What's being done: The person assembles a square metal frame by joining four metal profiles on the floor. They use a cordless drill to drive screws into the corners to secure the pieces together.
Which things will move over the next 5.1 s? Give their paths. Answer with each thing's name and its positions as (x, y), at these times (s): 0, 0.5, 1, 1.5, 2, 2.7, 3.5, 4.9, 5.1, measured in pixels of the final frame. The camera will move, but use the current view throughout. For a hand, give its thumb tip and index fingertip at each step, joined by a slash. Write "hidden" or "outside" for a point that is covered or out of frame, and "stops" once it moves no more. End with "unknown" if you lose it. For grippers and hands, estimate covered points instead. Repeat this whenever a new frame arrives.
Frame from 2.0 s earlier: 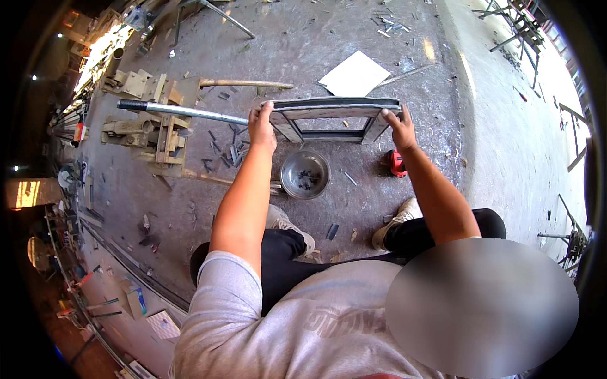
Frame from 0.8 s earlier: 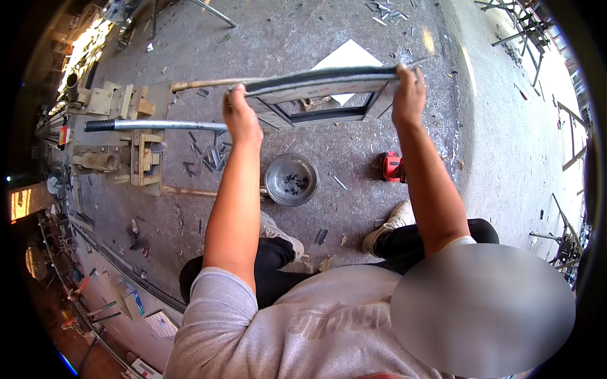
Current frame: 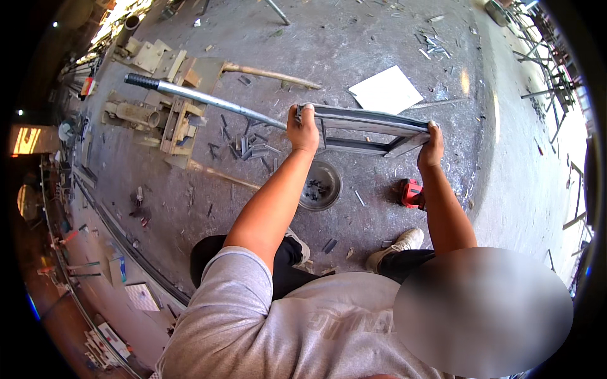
square metal frame with printed film: (362, 131) (372, 128) (367, 119) (368, 143) (369, 141) (380, 121) (378, 211) (402, 197) (431, 235)
left hand: (308, 105)/(307, 107) (324, 104)/(318, 108) (276, 80)/(298, 87) (303, 103)/(310, 124) (302, 105)/(307, 122) (245, 73)/(286, 71) (285, 165)/(298, 169) (255, 136)/(277, 123) (336, 180)/(356, 146)
right hand: (431, 128)/(425, 123) (439, 126)/(431, 122) (459, 103)/(437, 102) (431, 116)/(416, 121) (433, 119)/(420, 122) (493, 102)/(464, 93) (471, 197)/(456, 192) (485, 243)/(495, 199) (480, 250)/(516, 224)

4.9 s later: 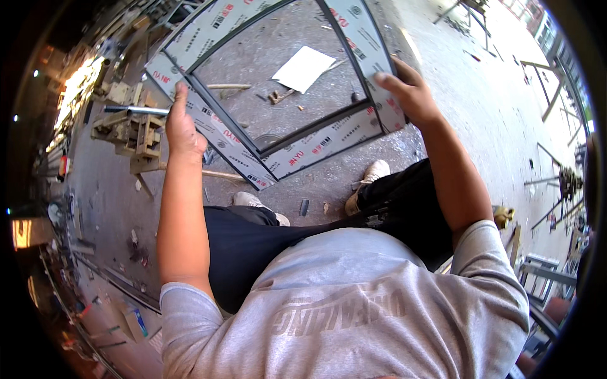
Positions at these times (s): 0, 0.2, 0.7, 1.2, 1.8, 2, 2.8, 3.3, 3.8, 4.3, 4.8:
square metal frame with printed film: (280, 81) (315, 91) (360, 101) (345, 104) (346, 135) stops
red and black cordless drill: (354, 117) (354, 117) (354, 117) (354, 117) (354, 117) (354, 117) (363, 114) (364, 146) (345, 151) (342, 150) (356, 131)
left hand: (182, 83)/(196, 80) (207, 61)/(222, 55) (281, 76)/(256, 68) (293, 85)/(268, 67) (316, 93)/(300, 69) (323, 96)/(308, 73) (261, 107)/(261, 107) (271, 168)/(269, 159) (269, 161)/(267, 159) (261, 139)/(265, 141) (257, 80)/(264, 78)
right hand: (372, 76)/(373, 57) (390, 97)/(421, 71) (403, 123)/(420, 119) (378, 123)/(393, 124) (375, 145)/(391, 138) (372, 148)/(389, 140) (356, 129)/(358, 127) (362, 166)/(365, 160) (345, 172)/(343, 162) (341, 173)/(340, 164) (346, 162)/(340, 149)

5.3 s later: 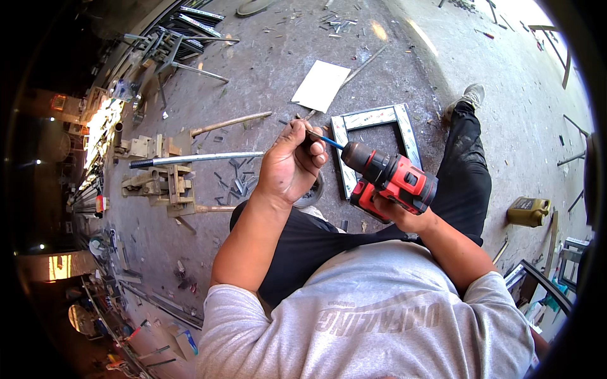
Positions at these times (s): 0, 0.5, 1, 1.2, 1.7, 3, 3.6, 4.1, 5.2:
red and black cordless drill: (393, 182) (356, 157) (353, 121) (346, 118) (341, 114) (339, 109) (338, 109) (332, 105) (327, 100)
left hand: (294, 124)/(306, 128) (302, 125)/(311, 126) (274, 121)/(275, 112) (273, 114)/(276, 105) (269, 117)/(273, 106) unknown
right hand: (380, 202)/(375, 191) (375, 197)/(373, 181) (365, 129)/(371, 129) (359, 127)/(364, 126) (354, 122)/(360, 124) (356, 119)/(360, 120) (355, 119)/(359, 120) (354, 115)/(358, 121) (350, 114)/(355, 119)

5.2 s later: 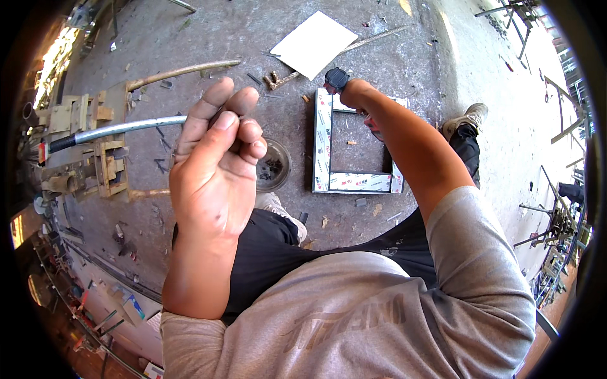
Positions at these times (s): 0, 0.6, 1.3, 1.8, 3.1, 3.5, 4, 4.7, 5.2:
red and black cordless drill: (341, 86) (360, 127) (375, 195) (381, 192) (417, 134) (418, 133) (419, 132) (419, 130) (421, 115)
left hand: (220, 118)/(227, 81) (247, 89)/(259, 94) (294, 104)/(300, 100) (308, 113)/(311, 105) (290, 118)/(303, 111) (292, 119)/(303, 111) (292, 119)/(304, 112) (292, 120)/(303, 113) (315, 125)/(327, 115)
right hand: (348, 95)/(350, 102) (352, 134)/(357, 130) (362, 215)/(364, 201) (364, 210)/(366, 198) (408, 125)/(411, 128) (409, 124)/(412, 128) (410, 124)/(412, 128) (410, 124)/(413, 125) (415, 115)/(416, 118)

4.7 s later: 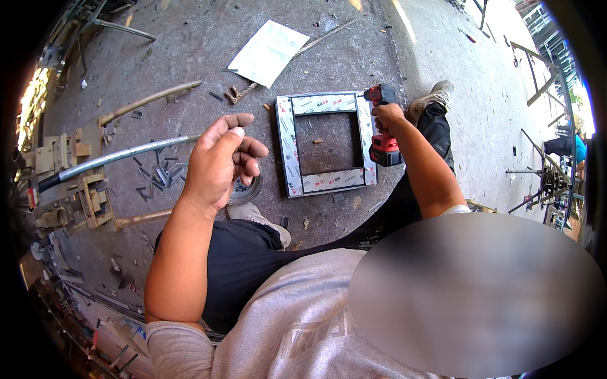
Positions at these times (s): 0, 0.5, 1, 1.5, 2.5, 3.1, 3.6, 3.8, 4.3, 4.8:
red and black cordless drill: (382, 116) (382, 101) (381, 101) (378, 110) (363, 202) (363, 201) (335, 204) (334, 205) stops
left hand: (239, 129)/(250, 120) (247, 128)/(264, 117) (227, 116)/(242, 124) (242, 118)/(245, 121) (280, 136)/(284, 137) (280, 142)/(281, 138) (260, 133)/(252, 120) (263, 130)/(253, 116) (266, 133)/(249, 112) (266, 137)/(250, 115)
right hand: (372, 111)/(375, 113) (376, 102)/(377, 105) (375, 104)/(377, 106) (372, 112)/(375, 115) (343, 218)/(347, 207) (343, 215)/(343, 208) (342, 211)/(337, 197) stops

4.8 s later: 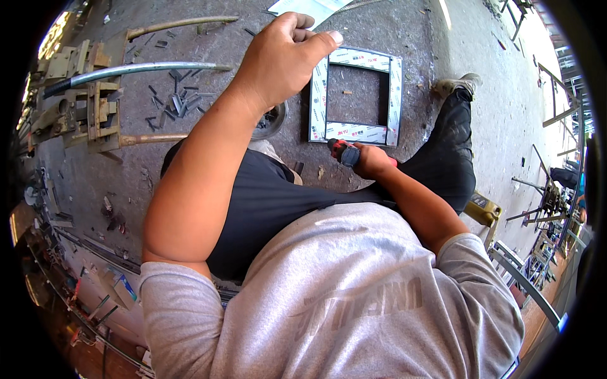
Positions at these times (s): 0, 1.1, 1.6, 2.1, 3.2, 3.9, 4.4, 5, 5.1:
red and black cordless drill: (350, 154) (350, 157) (354, 155) (360, 173) (401, 179) (411, 133) (410, 154) stops
left hand: (333, 39)/(311, 27) (263, 124)/(258, 120) (259, 117)/(256, 114) (286, 71)/(283, 81) (366, 97)/(358, 114) (396, 109)/(374, 89) (402, 129)/(387, 94) (404, 132)/(385, 89) (405, 132)/(386, 88)
right hand: (357, 162)/(355, 150) (354, 163)/(352, 154) (356, 160)/(352, 151) (355, 201)/(356, 160) (386, 197)/(394, 184) (403, 153)/(406, 140) (409, 168)/(412, 164) stops

